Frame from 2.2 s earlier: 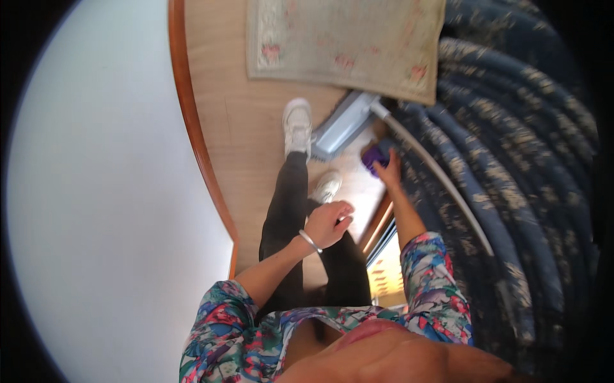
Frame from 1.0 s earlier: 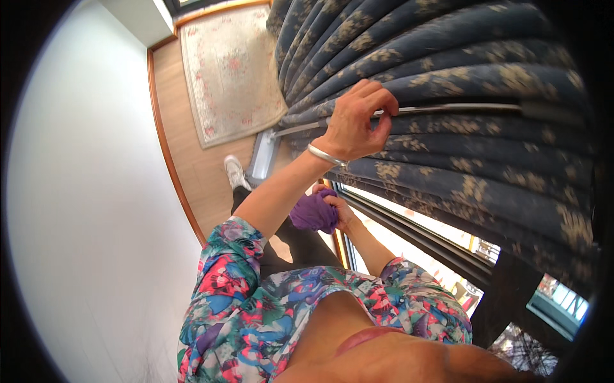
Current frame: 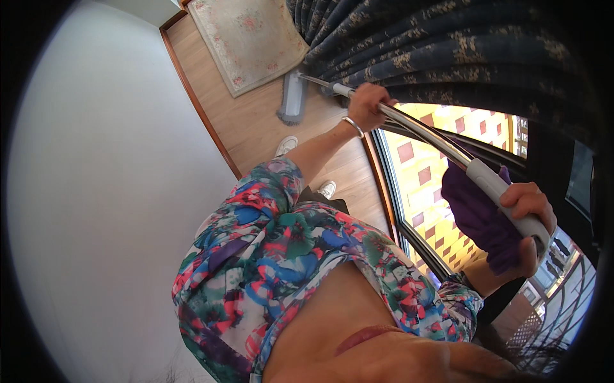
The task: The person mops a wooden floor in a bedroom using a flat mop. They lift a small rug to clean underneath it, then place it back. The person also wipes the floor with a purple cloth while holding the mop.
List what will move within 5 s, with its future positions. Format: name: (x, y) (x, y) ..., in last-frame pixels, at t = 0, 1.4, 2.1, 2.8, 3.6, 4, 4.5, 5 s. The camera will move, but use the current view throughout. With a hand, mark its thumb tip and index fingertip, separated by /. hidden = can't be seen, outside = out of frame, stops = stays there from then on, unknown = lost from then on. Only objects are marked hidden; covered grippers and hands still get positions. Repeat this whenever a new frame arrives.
flat mop with metal handle: (382, 108) (434, 214) (444, 195) (428, 179) (414, 177) (376, 155) (350, 220) (350, 206)
purple cloth: (480, 215) (463, 278) (469, 267) (480, 239) (485, 216) (471, 144) (475, 110) (506, 205)
dark blue floral curtain: (432, 53) (432, 53) (432, 53) (432, 53) (432, 53) (432, 53) (482, 103) (501, 136)
left hand: (393, 97)/(382, 97) (415, 201)/(414, 200) (439, 198)/(438, 195) (414, 173)/(414, 171) (412, 175)/(410, 177) (385, 155)/(384, 161) (356, 205)/(357, 214) (358, 194)/(359, 204)
right hand: (524, 256)/(516, 197) (479, 289)/(476, 283) (492, 280)/(490, 272) (500, 236)/(497, 227) (492, 203)/(494, 181) (466, 125)/(467, 103) (482, 104)/(482, 89) (507, 200)/(509, 195)

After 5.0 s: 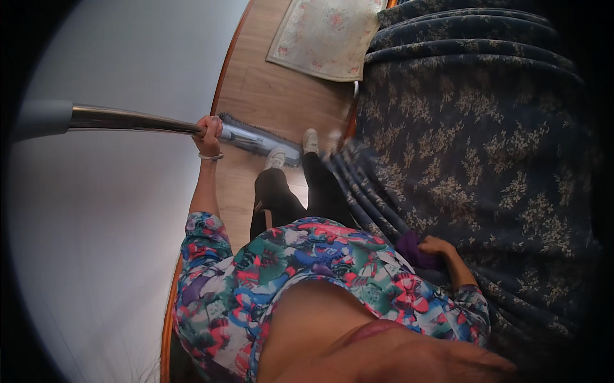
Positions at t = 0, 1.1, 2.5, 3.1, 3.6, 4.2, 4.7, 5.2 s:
flat mop with metal handle: (197, 129) (185, 170) (186, 160) (225, 104) (331, 136) (323, 127) (322, 97) (355, 146)
purple cloth: (414, 250) hidden hidden (405, 58) (455, 129) (438, 167) (440, 147) (493, 176)
dark blue floral curtain: (465, 163) (471, 137) (474, 145) (385, 15) stops
left hand: (216, 117)/(210, 133) (197, 154)/(196, 170) (204, 144)/(201, 161) (242, 105)/(239, 115) (328, 136)/(322, 138) (309, 124)/(312, 124) (316, 92)/(313, 92) (351, 135)/(346, 141)
right hand: (419, 245)/(423, 240) (425, 237)/(421, 231) (444, 211)/(445, 216) (399, 49)/(383, 34) (501, 121)/(486, 91) (493, 181)/(488, 161) (514, 148)/(505, 132) (551, 179)/(543, 161)

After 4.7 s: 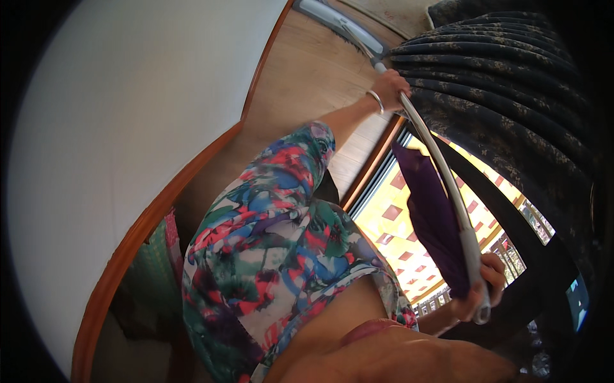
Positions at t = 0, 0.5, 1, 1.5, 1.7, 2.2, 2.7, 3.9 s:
flat mop with metal handle: (405, 101) (385, 151) (398, 108) (337, 161) (350, 119) (364, 168) (341, 84) (325, 91)
purple cloth: (434, 218) (442, 281) (436, 226) (419, 264) (404, 236) (385, 295) (342, 203) (323, 197)
left hand: (404, 98)/(402, 95) (390, 147)/(382, 146) (402, 104)/(393, 104) (348, 151)/(336, 153) (363, 112)/(351, 112) (364, 164)/(362, 162) (338, 83)/(333, 82) (320, 91)/(316, 84)
right hand: (475, 283)/(482, 268) (473, 335)/(482, 319) (473, 320)/(481, 302) (435, 320)/(445, 304) (418, 305)/(429, 291) (390, 362)/(398, 355) (329, 249)/(335, 247) (306, 254)/(309, 249)

